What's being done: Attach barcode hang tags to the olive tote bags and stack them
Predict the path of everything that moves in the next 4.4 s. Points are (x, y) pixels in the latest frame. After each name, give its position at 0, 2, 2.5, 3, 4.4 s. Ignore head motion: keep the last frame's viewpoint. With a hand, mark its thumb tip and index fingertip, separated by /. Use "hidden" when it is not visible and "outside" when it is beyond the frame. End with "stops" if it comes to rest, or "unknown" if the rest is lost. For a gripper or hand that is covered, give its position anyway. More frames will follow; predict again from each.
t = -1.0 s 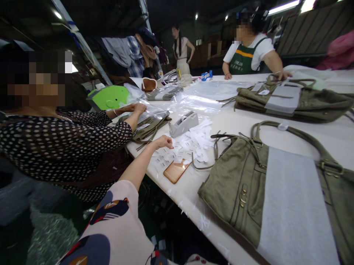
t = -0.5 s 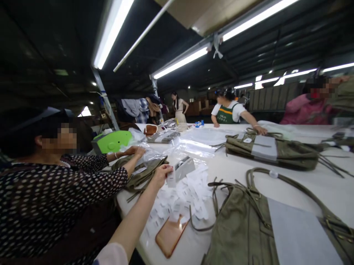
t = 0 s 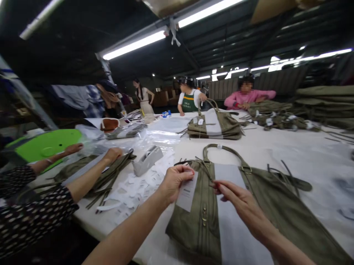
white barcode hang tag: (187, 191) (236, 199) (238, 196) (236, 195) (222, 186)
olive tote bag with white paper band: (235, 217) (235, 217) (235, 217) (235, 217) (231, 184)
left hand: (198, 175)/(193, 172) (211, 178)/(210, 171) (210, 200)/(209, 200) (207, 162)/(207, 163) (202, 165)/(203, 165)
right hand: (224, 190)/(218, 186) (229, 173)/(232, 183) (230, 177)/(233, 187) (227, 170)/(229, 178) (210, 175)/(211, 176)

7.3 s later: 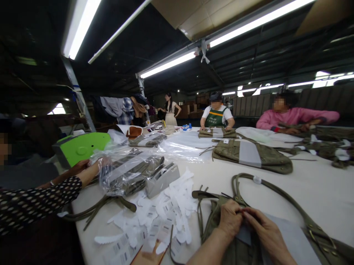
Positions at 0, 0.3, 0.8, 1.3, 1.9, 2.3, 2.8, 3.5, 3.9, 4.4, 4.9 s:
white barcode hang tag: (244, 233) (245, 234) (245, 235) (246, 237) (245, 238) (245, 238) (244, 238) (243, 239) (242, 238) (244, 242) (244, 241)
olive tote bag with white paper band: (279, 244) (284, 248) (278, 240) (278, 238) (278, 239) (278, 240) (276, 239) (275, 235) (267, 231) (275, 237) (280, 246)
left hand: (243, 216)/(246, 218) (244, 216)/(246, 214) (241, 214)/(243, 203) (243, 215)/(249, 214) (241, 216)/(247, 215) (241, 217)/(248, 217) (241, 219)/(247, 217) (242, 219)/(248, 217) (243, 219)/(249, 217) (243, 219)/(246, 217) (240, 218)/(246, 219)
right hand: (245, 214)/(242, 212) (248, 208)/(245, 209) (248, 210)/(246, 210) (248, 214)/(246, 212) (247, 214)/(245, 214) (247, 214)/(245, 214) (247, 215)/(244, 214) (246, 215)/(246, 217) (247, 216)/(246, 218) (244, 216)/(244, 220) (242, 215)/(243, 220)

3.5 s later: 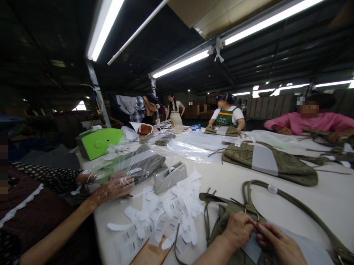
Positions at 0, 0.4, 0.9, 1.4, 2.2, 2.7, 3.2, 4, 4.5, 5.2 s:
olive tote bag with white paper band: (290, 250) (281, 244) (291, 252) (296, 262) outside stops
left hand: (252, 228)/(259, 226) (253, 228)/(260, 226) (253, 228)/(257, 226) (249, 226)/(256, 228) outside outside/(243, 250) outside outside/(237, 263) outside outside
right hand: (257, 224)/(256, 226) (258, 225)/(257, 227) (255, 225)/(255, 228) (253, 223)/(253, 229) (262, 257)/(254, 256) outside unknown

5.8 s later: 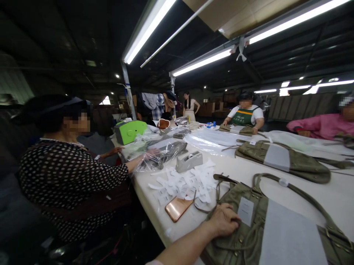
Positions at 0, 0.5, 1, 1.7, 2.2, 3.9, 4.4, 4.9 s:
translucent tag with dark emblem: hidden (308, 264) (290, 241) (272, 218) (297, 239) (282, 215) (277, 215) hidden
left hand: (237, 226)/(241, 221) (305, 233)/(302, 215) (316, 240)/(315, 244) (284, 201)/(282, 202) (261, 191)/(261, 187) (258, 183)/(253, 182) (256, 186)/(256, 186) (248, 180)/(248, 182)

